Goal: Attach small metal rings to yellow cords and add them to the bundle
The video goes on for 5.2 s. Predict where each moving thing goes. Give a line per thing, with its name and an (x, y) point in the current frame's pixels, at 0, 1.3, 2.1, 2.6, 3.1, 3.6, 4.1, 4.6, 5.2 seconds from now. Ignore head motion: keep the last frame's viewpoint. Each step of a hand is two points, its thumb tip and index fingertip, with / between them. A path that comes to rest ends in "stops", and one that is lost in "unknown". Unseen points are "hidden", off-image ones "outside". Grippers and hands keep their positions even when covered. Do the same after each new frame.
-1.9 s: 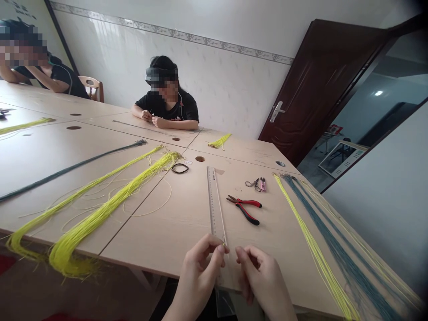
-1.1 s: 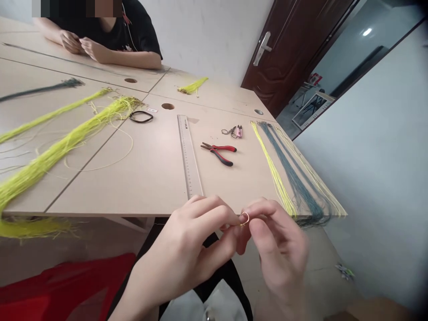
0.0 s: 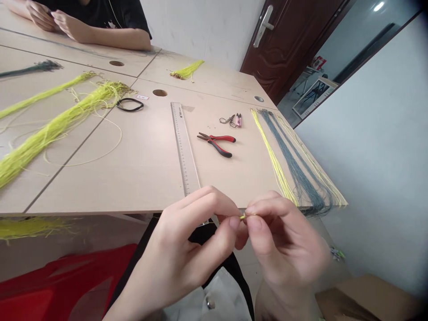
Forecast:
yellow cord with metal hook: (243, 218) (256, 228) (263, 239) (263, 238) (262, 239) (262, 238) (262, 237) (264, 232) (265, 226)
left hand: (229, 221)/(241, 232) (242, 232)/(260, 240) (250, 240)/(268, 253) (251, 242)/(265, 250) (251, 242)/(263, 247) (249, 240)/(262, 247) (247, 242)/(264, 246) (247, 238)/(264, 242) (254, 230)/(257, 241)
right hand: (248, 218)/(248, 225) (265, 217)/(262, 242) (271, 231)/(264, 240) (275, 233)/(266, 242) unknown

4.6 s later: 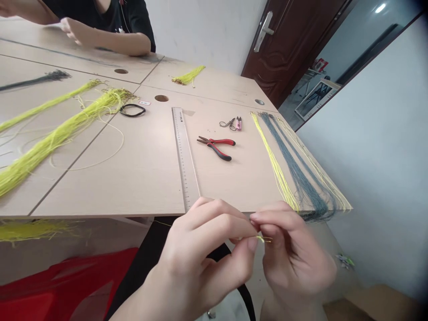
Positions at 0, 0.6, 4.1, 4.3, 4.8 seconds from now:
yellow cord with metal hook: hidden hidden (127, 87) (124, 69) outside
left hand: (243, 244)/(258, 248) (250, 235)/(253, 247) unknown
right hand: (266, 227)/(253, 227) (263, 230)/(261, 232) (132, 78)/(138, 80) (126, 41)/(131, 46) unknown

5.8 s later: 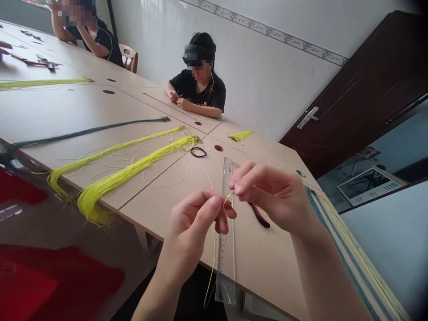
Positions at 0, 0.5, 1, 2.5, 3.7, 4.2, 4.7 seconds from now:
yellow cord with metal hook: (215, 230) (205, 238) (207, 244) (205, 225) (208, 222) (217, 233) (220, 225)
clear plastic ruler: (227, 226) (227, 226) (227, 226) (227, 226) (234, 234) (265, 253) hidden
left hand: (220, 192)/(232, 207) (215, 216)/(219, 227) (222, 219)/(218, 234) (208, 222)/(202, 243) (206, 212)/(206, 230) (224, 225)/(224, 243) (252, 254)/(248, 275)
right hand: (239, 193)/(239, 195) (226, 213)/(221, 207) (227, 207)/(222, 217) (215, 232)/(209, 236) (248, 288)/(247, 308) unknown

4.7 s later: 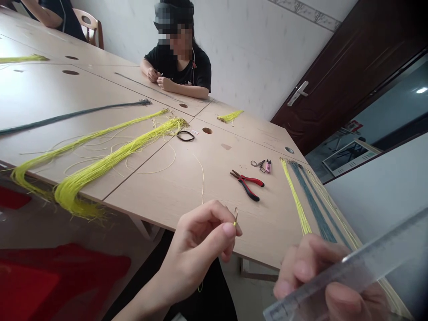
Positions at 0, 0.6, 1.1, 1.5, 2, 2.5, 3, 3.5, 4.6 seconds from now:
yellow cord with metal hook: (203, 202) (209, 210) (211, 214) (210, 214) (210, 213) (209, 201) (208, 208) (209, 213) (211, 213)
clear plastic ruler: (361, 266) hidden hidden hidden hidden (227, 195) (228, 204) stops
left hand: (234, 223)/(232, 242) (246, 246)/(244, 265) (254, 255)/(253, 279) (253, 253)/(251, 276) (251, 251)/(246, 276) (236, 229)/(236, 248) (246, 234)/(241, 256) (253, 246)/(252, 264) (247, 251)/(257, 262)
right hand: (342, 281)/(324, 240) (332, 269)/(327, 273) (319, 251)/(319, 264) (316, 250)/(315, 263) (316, 244)/(313, 256) (234, 230)/(239, 251) (255, 220)/(245, 233) (267, 233)/(265, 253) (272, 246)/(270, 276)

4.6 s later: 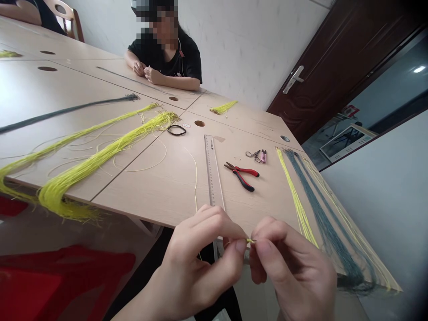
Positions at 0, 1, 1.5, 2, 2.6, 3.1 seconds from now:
left hand: (235, 242)/(243, 252) (235, 241)/(243, 254) (235, 240)/(242, 252) (233, 241)/(240, 250) (234, 238)/(239, 247) (230, 231)/(239, 241)
right hand: (258, 235)/(258, 264) (255, 236)/(259, 267) (255, 235)/(260, 267) (252, 234)/(258, 268) (253, 236)/(261, 272) (257, 233)/(245, 241)

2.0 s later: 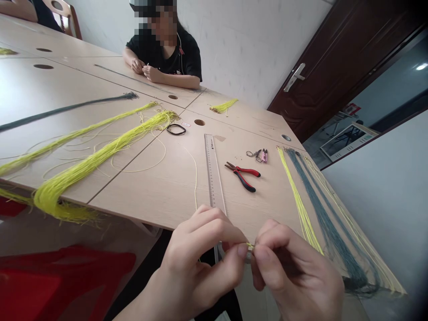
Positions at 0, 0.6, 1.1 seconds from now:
left hand: (235, 247)/(243, 258) (236, 243)/(242, 254) (232, 237)/(242, 248)
right hand: (255, 241)/(262, 276) (257, 243)/(265, 281) (261, 239)/(249, 248)

